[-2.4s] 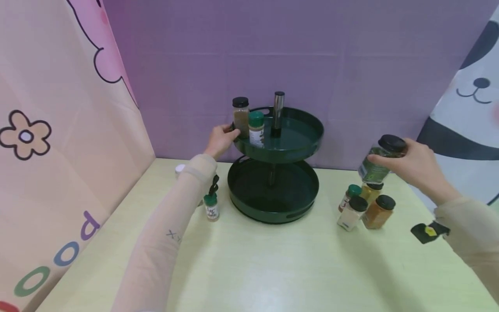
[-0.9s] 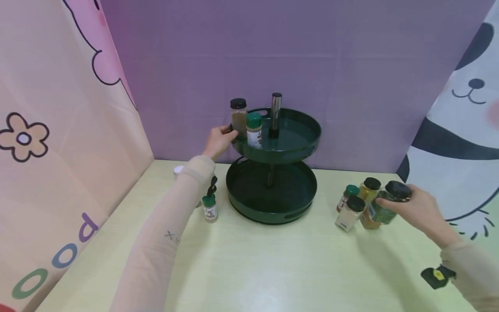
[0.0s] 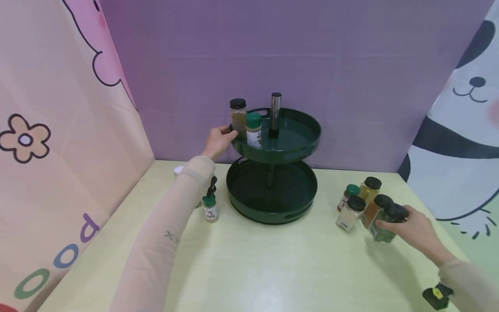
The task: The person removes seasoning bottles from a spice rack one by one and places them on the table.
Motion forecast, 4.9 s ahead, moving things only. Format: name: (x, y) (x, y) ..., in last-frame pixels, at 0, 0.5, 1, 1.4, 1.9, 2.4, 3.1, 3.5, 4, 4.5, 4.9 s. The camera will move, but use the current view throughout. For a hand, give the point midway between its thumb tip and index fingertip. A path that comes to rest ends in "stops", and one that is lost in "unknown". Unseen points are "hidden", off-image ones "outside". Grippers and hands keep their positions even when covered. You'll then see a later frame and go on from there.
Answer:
black-capped jar of green herbs: (388, 224) (384, 229) (382, 234) (383, 235) (382, 236) (383, 237) (374, 241) stops
right hand: (389, 215) (385, 220) (385, 225) (385, 226) (385, 227) (387, 217) (370, 172) (349, 143) (328, 121) (319, 125) (318, 128)

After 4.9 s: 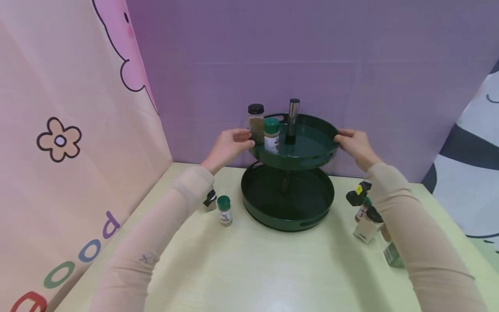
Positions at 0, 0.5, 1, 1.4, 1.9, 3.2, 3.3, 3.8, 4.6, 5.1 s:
small green-capped spice bottle: (271, 136) (273, 136) (272, 137) (273, 136) (273, 132) (236, 124) (232, 126) (216, 137) (190, 159) (179, 172)
left hand: (254, 136) (275, 131) (278, 135) (278, 134) (280, 126) (241, 119) (237, 120) (221, 131) (195, 153) (181, 167)

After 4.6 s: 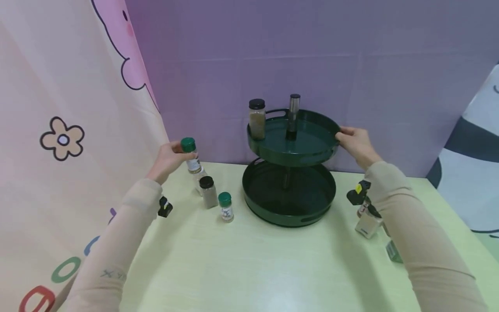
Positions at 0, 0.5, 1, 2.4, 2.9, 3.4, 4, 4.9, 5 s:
small green-capped spice bottle: (191, 156) (181, 169) (178, 180) (177, 192) stops
left hand: (195, 150) (182, 165) (179, 176) (178, 189) (178, 189) (177, 190) (179, 184) (189, 146) (193, 140)

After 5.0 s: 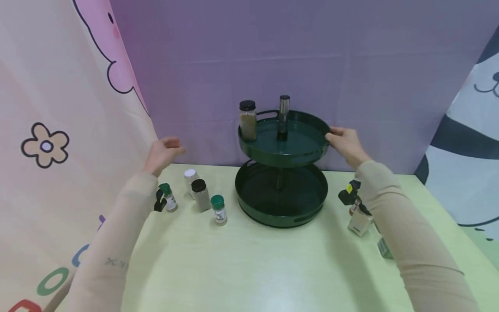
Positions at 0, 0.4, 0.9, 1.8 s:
left hand: (184, 143) (204, 128) (233, 120) (254, 116)

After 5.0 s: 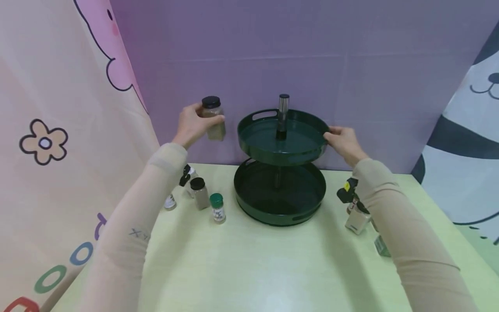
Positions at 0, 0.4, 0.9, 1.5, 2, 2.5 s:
black-capped jar of brown spice: hidden (202, 130) (194, 147) (183, 168) (179, 184) (180, 198)

